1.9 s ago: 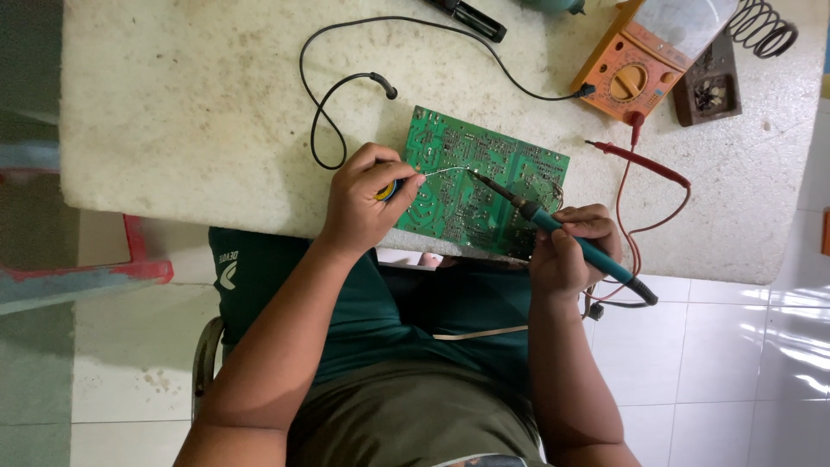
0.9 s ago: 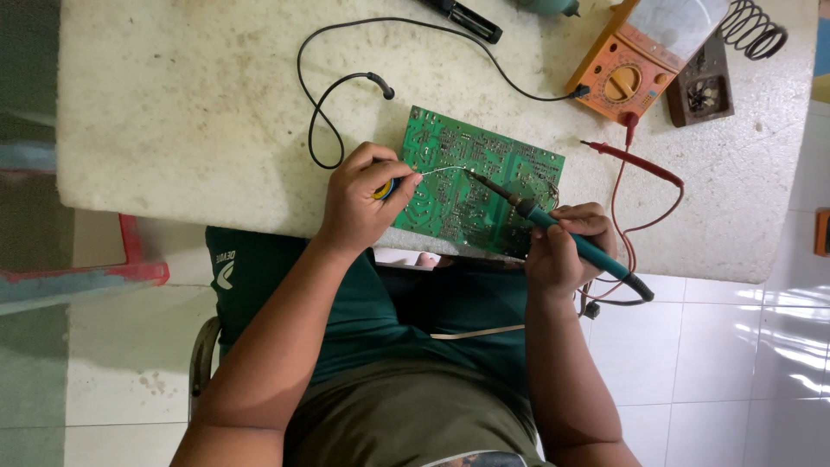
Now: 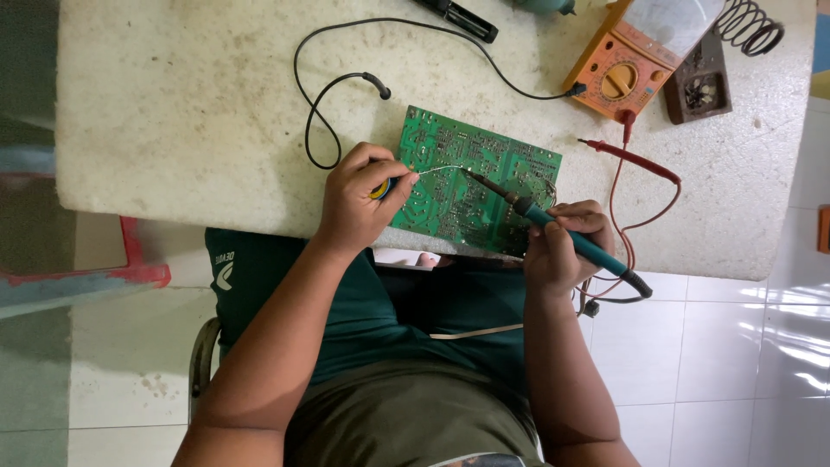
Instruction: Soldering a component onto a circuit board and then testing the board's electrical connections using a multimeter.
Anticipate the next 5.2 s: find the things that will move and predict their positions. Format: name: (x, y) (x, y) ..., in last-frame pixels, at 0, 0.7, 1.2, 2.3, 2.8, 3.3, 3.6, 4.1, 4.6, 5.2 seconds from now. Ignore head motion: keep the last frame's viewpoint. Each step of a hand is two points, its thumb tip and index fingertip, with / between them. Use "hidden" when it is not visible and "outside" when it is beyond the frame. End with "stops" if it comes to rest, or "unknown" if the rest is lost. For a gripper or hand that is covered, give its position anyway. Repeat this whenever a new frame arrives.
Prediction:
teal soldering iron: (555, 230) (555, 229) (561, 232) (569, 245) (565, 243) stops
yellow and blue solder wire spool: (381, 189) (381, 190) (380, 190) (430, 195) stops
left hand: (412, 171)/(407, 175) (412, 171)/(407, 175) (411, 171)/(406, 177) (453, 181)/(444, 188) (453, 182)/(442, 190) stops
right hand: (547, 222)/(563, 230) (548, 221)/(563, 229) (563, 233)/(576, 239) (567, 241)/(576, 246) (556, 239)/(568, 244) (550, 240)/(563, 246) stops

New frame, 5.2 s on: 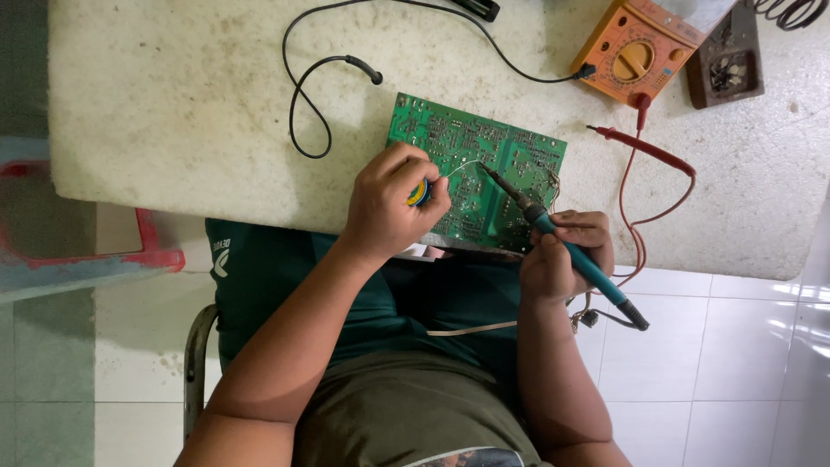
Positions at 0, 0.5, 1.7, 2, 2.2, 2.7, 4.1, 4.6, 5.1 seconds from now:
yellow and blue solder wire spool: (419, 193) (420, 193) (418, 192) (419, 191) (419, 191) (418, 190) (349, 175) stops
left hand: (442, 178)/(431, 186) (442, 177)/(431, 185) (441, 179)/(431, 189) (441, 178)/(431, 188) (443, 179)/(432, 187) (442, 178)/(431, 186) (390, 185)/(366, 166) unknown
right hand: (546, 234)/(559, 237) (544, 232)/(558, 235) (544, 227)/(556, 232) (545, 226)/(556, 233) (545, 226)/(557, 233) (544, 224)/(556, 233) (561, 227)/(569, 231) (568, 234)/(579, 240) (570, 235)/(582, 241)

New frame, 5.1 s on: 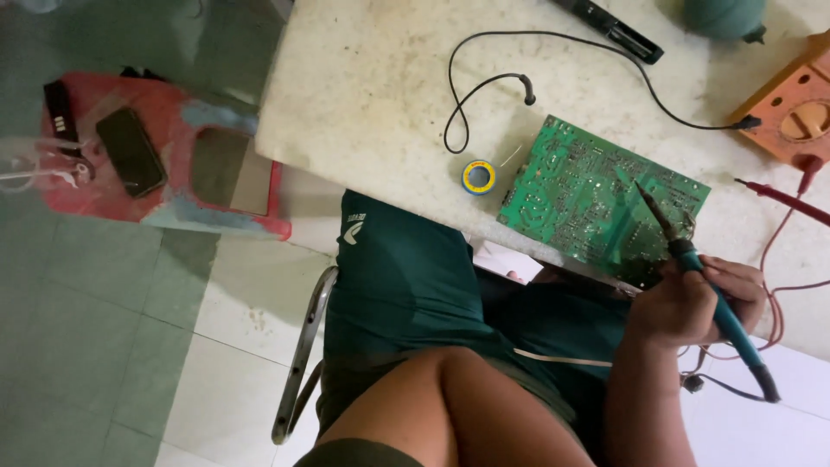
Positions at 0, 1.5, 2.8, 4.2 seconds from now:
teal soldering iron: (702, 283) (705, 278) (700, 277) (720, 283)
yellow and blue solder wire spool: (479, 178) (479, 178) (452, 183) (581, 203)
right hand: (699, 277)/(712, 285) (705, 273)/(715, 281) (694, 275)/(708, 279) (731, 288)/(734, 292)

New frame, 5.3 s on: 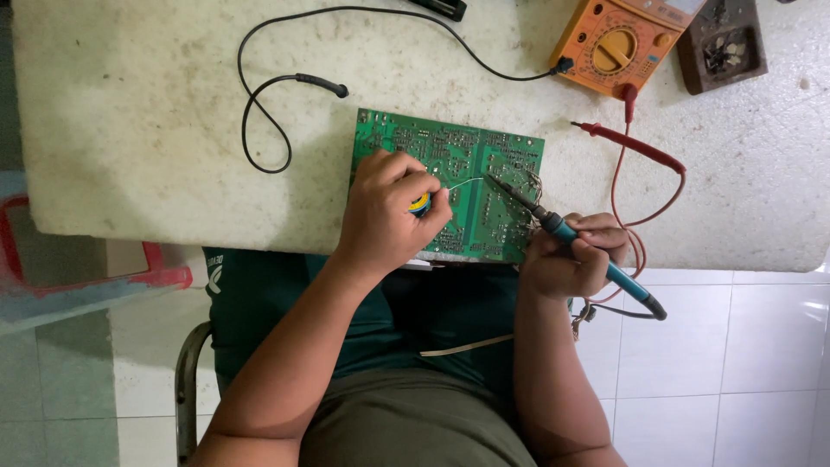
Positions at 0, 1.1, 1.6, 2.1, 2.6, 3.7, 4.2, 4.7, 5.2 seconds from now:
yellow and blue solder wire spool: (420, 205) (420, 202) (419, 203) (420, 203) (420, 202) (427, 183) stops
left hand: (440, 190)/(433, 201) (440, 189)/(432, 199) (439, 188)/(432, 200) (441, 188)/(433, 199) (441, 189)/(433, 199) (454, 168)/(447, 181) stops
right hand: (579, 243)/(587, 249) (579, 240)/(586, 246) (577, 240)/(583, 246) (577, 239)/(585, 246) (578, 241)/(585, 246) (576, 225)/(583, 229) (573, 228)/(580, 230) (571, 230)/(578, 235) (567, 232)/(576, 237)

